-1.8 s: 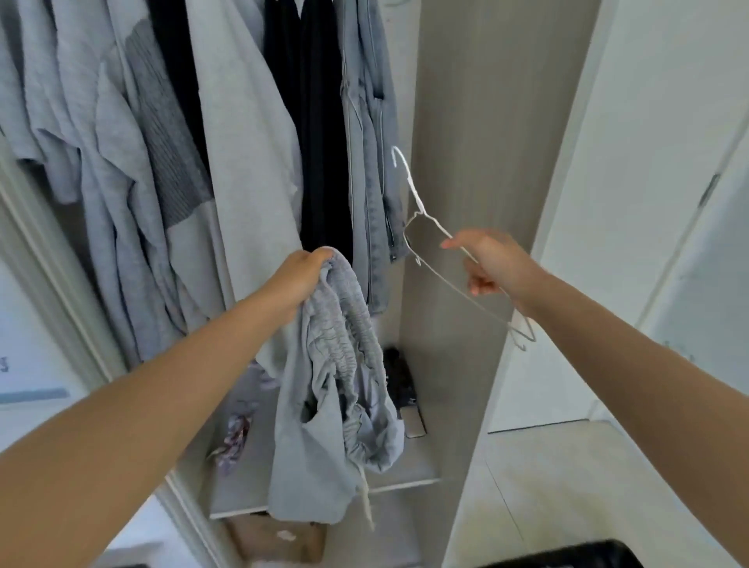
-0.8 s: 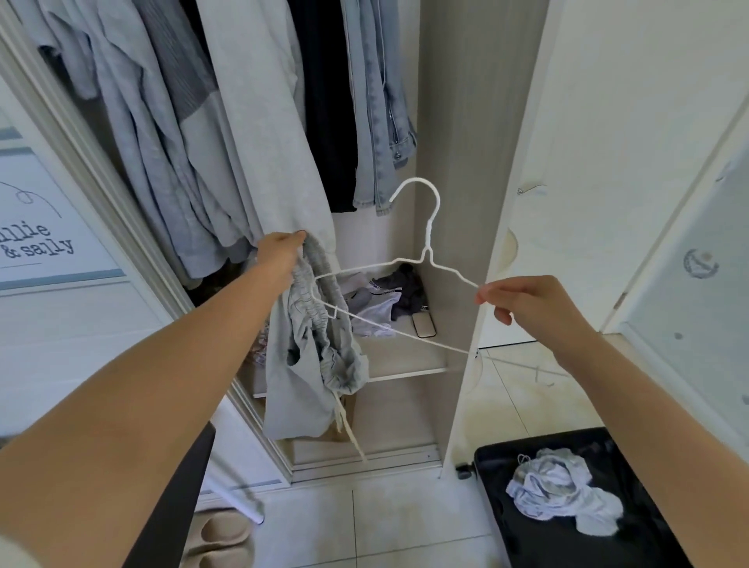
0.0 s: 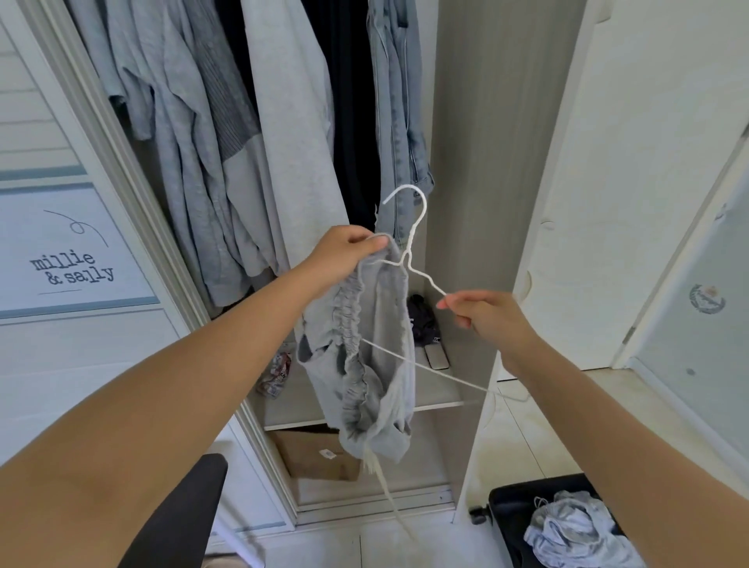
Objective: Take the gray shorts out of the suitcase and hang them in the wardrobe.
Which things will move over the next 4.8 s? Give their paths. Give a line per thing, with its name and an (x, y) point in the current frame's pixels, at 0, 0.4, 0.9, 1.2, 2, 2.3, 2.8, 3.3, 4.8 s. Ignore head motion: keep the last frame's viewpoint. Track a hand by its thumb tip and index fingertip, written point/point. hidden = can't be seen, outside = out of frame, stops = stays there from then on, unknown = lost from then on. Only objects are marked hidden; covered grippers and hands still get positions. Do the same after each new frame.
gray drawstring shorts: (357, 345) (365, 334) (311, 349) (313, 356) (358, 314) (407, 262) (542, 240) (498, 146) outside
white wire hanger: (408, 269) (420, 250) (368, 215) (318, 227) (358, 189) (385, 119) (485, 46) outside outside
left hand: (387, 239)/(389, 248) (365, 242)/(383, 238) (315, 223)/(319, 226) (266, 239)/(280, 231) (305, 220)/(320, 218) (341, 163)/(339, 183) (459, 140)/(471, 124) (446, 40)/(460, 36) (386, 88)/(379, 85)
right hand: (453, 298)/(442, 306) (457, 278)/(452, 284) (378, 332)/(386, 308) (414, 304)/(412, 314) (432, 236)/(425, 212) (472, 190)/(458, 201) (572, 82)/(562, 100) outside outside

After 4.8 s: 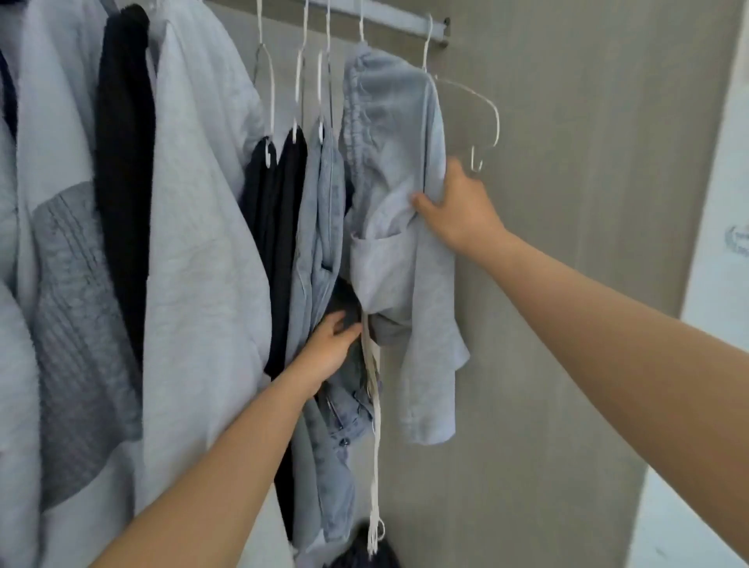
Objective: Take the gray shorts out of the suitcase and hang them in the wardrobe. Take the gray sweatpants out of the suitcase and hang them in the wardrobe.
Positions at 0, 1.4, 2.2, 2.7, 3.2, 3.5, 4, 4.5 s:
left hand: (360, 322)/(343, 310) outside outside outside outside outside outside outside
right hand: (416, 192)/(437, 175) outside outside outside outside outside outside outside

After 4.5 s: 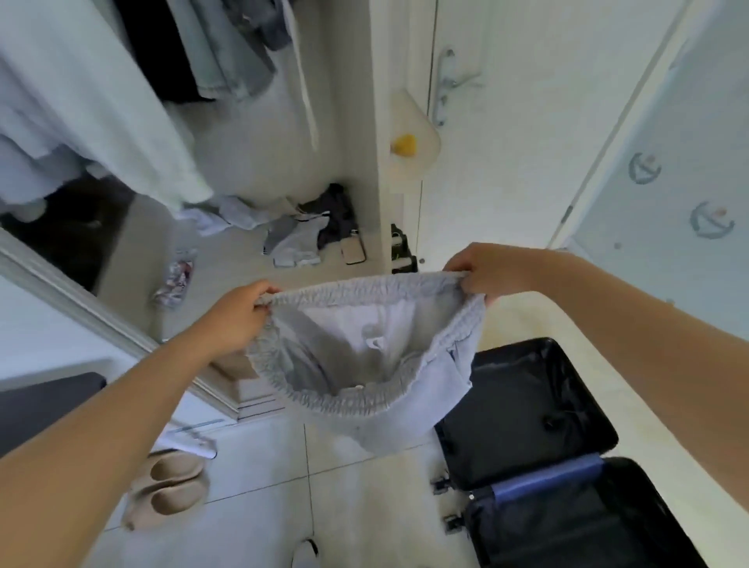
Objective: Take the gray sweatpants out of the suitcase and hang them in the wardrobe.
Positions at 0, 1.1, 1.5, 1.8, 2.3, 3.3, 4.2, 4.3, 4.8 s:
gray sweatpants: (369, 357) (60, 85) outside outside outside (94, 26) (88, 277) (58, 276) (7, 269)
white wire hanger: hidden hidden hidden hidden outside outside (82, 66) (67, 93) (22, 124)
left hand: (265, 305)/(279, 300) outside outside outside outside outside (26, 98)/outside (14, 111)/outside outside
right hand: (470, 285)/(444, 289) outside outside unknown

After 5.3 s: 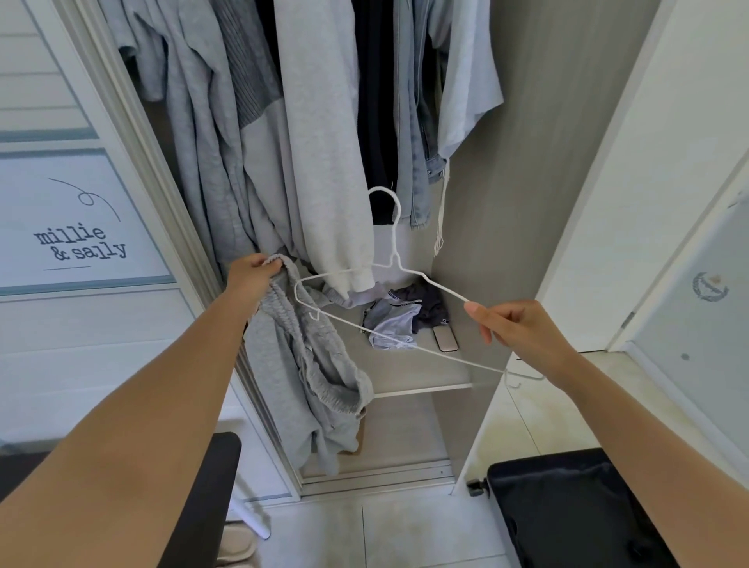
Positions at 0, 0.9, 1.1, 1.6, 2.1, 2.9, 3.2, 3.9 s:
gray sweatpants: (307, 369) (363, 348) (350, 344) (347, 370) (374, 346) (401, 264) (452, 257) (622, 72)
white wire hanger: (396, 269) (395, 253) (388, 238) (343, 253) (355, 278) (368, 96) (441, 49) outside
left hand: (281, 260)/(282, 258) (380, 256)/(377, 253) (372, 242)/(371, 240) (327, 260)/(330, 247) (318, 304)/(337, 275) (344, 151)/(357, 138) (437, 159)/(448, 122) outside
right hand: (468, 303)/(493, 343) (470, 317)/(491, 319) (472, 356)/(499, 324) (446, 334)/(449, 340) (491, 250)/(484, 255) (490, 180)/(502, 206) (551, 137)/(538, 173) outside

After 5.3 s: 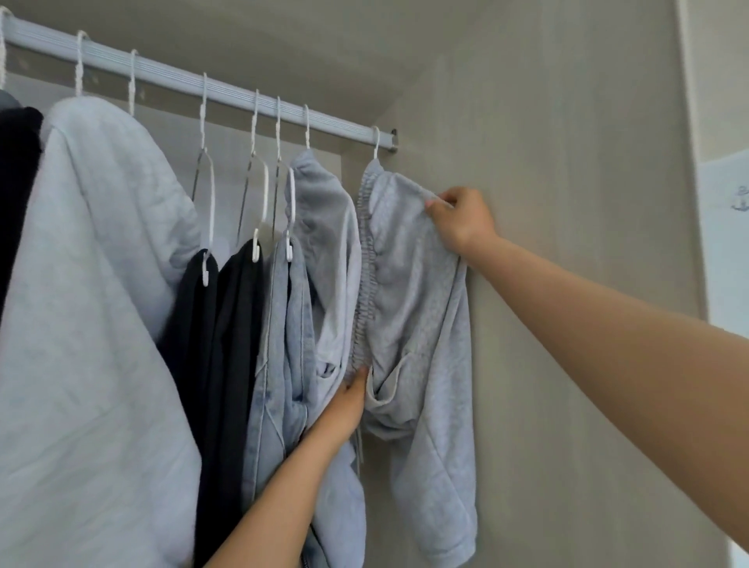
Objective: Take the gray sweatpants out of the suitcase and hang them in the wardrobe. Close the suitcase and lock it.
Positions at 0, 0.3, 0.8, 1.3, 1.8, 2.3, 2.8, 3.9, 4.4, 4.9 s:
gray sweatpants: (415, 340) (425, 340) (490, 423) hidden hidden hidden hidden hidden hidden hidden
left hand: (370, 353)/(353, 347) (382, 396)/(366, 384) outside unknown
right hand: (430, 201)/(434, 220) (458, 277)/(458, 260) outside unknown

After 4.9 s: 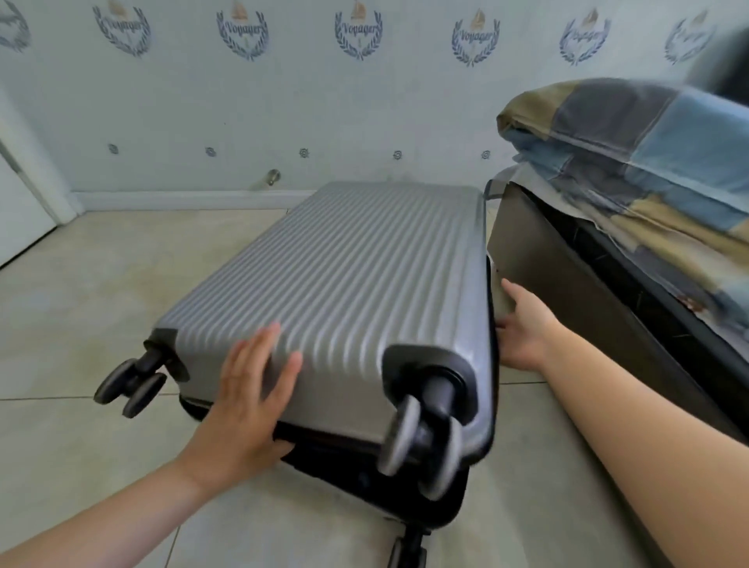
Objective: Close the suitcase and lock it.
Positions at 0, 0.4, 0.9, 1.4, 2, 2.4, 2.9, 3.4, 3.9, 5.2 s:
silver hard-shell suitcase: (357, 310) (362, 330) (358, 340) (358, 340) (358, 340) (358, 340) (358, 340) (358, 340) (358, 340) (326, 340)
left hand: (307, 420)/(298, 340) (291, 448)/(342, 405) (249, 526)/(254, 523) (182, 431)/(194, 403) (174, 426)/(183, 404) (163, 420)/(173, 418) (242, 489)/(248, 494) (343, 557)/(367, 539) (397, 477)/(454, 425) (324, 444)/(356, 475)
right hand: (493, 277)/(463, 317) (489, 320)/(483, 347) (431, 299)/(461, 267) (293, 442)/(261, 352) (284, 447)/(260, 355) (283, 441)/(258, 354) (276, 434)/(253, 353) (251, 517)/(245, 499) (409, 540)/(396, 526) (419, 464)/(421, 462)

